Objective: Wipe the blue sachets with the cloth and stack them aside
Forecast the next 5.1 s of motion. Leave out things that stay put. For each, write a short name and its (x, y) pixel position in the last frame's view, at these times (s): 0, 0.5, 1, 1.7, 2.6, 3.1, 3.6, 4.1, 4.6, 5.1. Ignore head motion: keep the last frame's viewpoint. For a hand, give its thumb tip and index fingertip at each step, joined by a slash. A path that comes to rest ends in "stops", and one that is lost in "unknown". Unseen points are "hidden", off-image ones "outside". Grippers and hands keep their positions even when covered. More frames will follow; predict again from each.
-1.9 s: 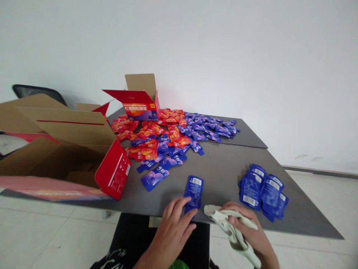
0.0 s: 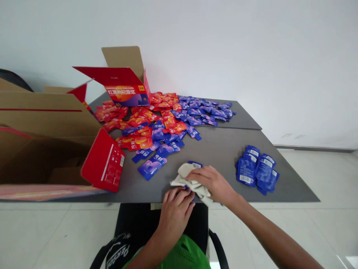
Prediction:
off-white cloth: (189, 181) (193, 172) (192, 171) (191, 182) (204, 159) (204, 158) (199, 156) (198, 156) (192, 163) (192, 172)
right hand: (196, 185)/(187, 177) (197, 178)/(189, 168) (195, 175)/(188, 167) (194, 183)/(186, 178) (207, 162)/(201, 152) (207, 162)/(200, 152) (201, 160)/(194, 151) (201, 159)/(193, 152) (198, 164)/(189, 159) (197, 172)/(187, 168)

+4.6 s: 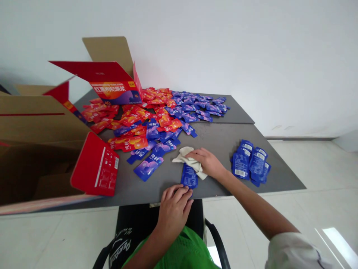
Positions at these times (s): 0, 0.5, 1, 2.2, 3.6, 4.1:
off-white cloth: (189, 161) (189, 170) (186, 184) (218, 166) (238, 215) (240, 217)
blue sachet: (190, 176) (189, 179) (191, 172) (192, 174) (243, 161) (245, 162)
left hand: (190, 199)/(193, 192) (190, 199)/(193, 192) (190, 199)/(192, 195) (197, 184)/(191, 170) (241, 159)/(238, 155) (245, 165)/(239, 153)
right hand: (194, 161)/(185, 158) (194, 170)/(184, 166) (193, 185)/(182, 181) (221, 164)/(220, 156) (242, 227)/(225, 211) (239, 223)/(226, 212)

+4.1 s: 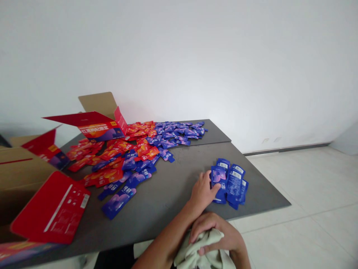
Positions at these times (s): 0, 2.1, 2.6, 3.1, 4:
off-white cloth: (202, 251) hidden hidden (192, 235) (202, 245)
blue sachet: (219, 182) (208, 181) stops
blue sachet: (166, 155) (169, 156) (171, 155) (175, 153) (159, 209)
left hand: (218, 185)/(212, 173) (172, 156)/(171, 152) (175, 157)/(174, 152) (175, 147)/(175, 153) (162, 229)/(163, 207)

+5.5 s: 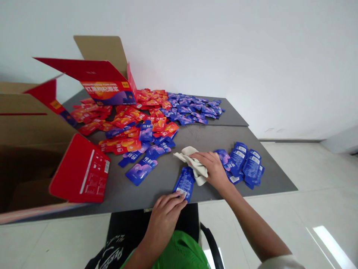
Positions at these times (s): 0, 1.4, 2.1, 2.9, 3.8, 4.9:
off-white cloth: (192, 163) (183, 179) (188, 158) (188, 171) (185, 182) (220, 182)
blue sachet: (185, 184) (184, 188) (184, 182) (183, 186) (184, 188) (185, 175)
left hand: (182, 206)/(188, 201) (182, 204)/(188, 201) (181, 205)/(188, 201) (181, 205)/(187, 202) (181, 205)/(188, 202) (194, 164)/(193, 161)
right hand: (193, 168)/(188, 159) (187, 179)/(178, 175) (191, 161)/(183, 156) (192, 176)/(183, 167) (188, 184)/(180, 177) (222, 180)/(223, 172)

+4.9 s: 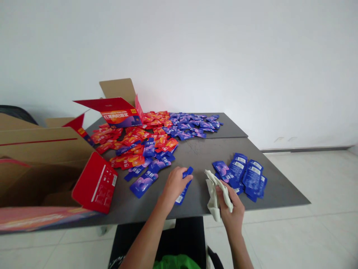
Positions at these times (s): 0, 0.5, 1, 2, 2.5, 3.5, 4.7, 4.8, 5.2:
off-white cloth: (216, 194) (217, 192) (183, 192) (182, 191) (186, 185) (193, 173) (182, 196) (185, 191) (184, 188)
blue sachet: (183, 187) (189, 186) (190, 181) (189, 180) (187, 189) (188, 187) (189, 181) stops
left hand: (191, 176)/(190, 173) (186, 212)/(193, 201) (188, 220)/(193, 208) (186, 215)/(192, 208) stops
right hand: (218, 190)/(219, 183) (218, 189)/(219, 182) (189, 192)/(181, 185) (189, 193)/(181, 185) (192, 189)/(183, 180) (194, 177)/(187, 168) (189, 196)/(179, 190) (189, 190)/(181, 184) (189, 190)/(180, 183)

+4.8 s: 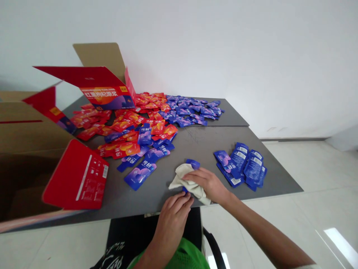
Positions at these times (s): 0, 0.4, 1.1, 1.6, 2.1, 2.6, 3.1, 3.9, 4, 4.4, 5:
off-white cloth: (187, 182) (187, 180) (184, 185) (186, 185) (212, 164) (216, 197) (225, 215) (231, 220) (231, 220) (228, 213) hidden
blue sachet: (190, 173) (190, 173) (190, 171) (190, 170) (190, 175) (190, 175) (192, 172) (228, 149) stops
left hand: (188, 206)/(194, 200) (188, 206)/(195, 199) (188, 206)/(194, 199) (188, 206)/(194, 200) (190, 205)/(192, 193) (189, 182)/(182, 169) (193, 173)/(188, 180) (236, 150)/(231, 150) (235, 150)/(231, 151) (203, 133)/(201, 135) (193, 124)/(190, 119)
right hand: (192, 181)/(183, 176) (193, 183)/(183, 176) (189, 185)/(181, 180) (192, 188)/(183, 180) (212, 163)/(211, 154) (215, 192)/(214, 184) (221, 212)/(214, 202) (234, 230)/(223, 214) (234, 230)/(223, 214) (234, 226)/(228, 210) unknown

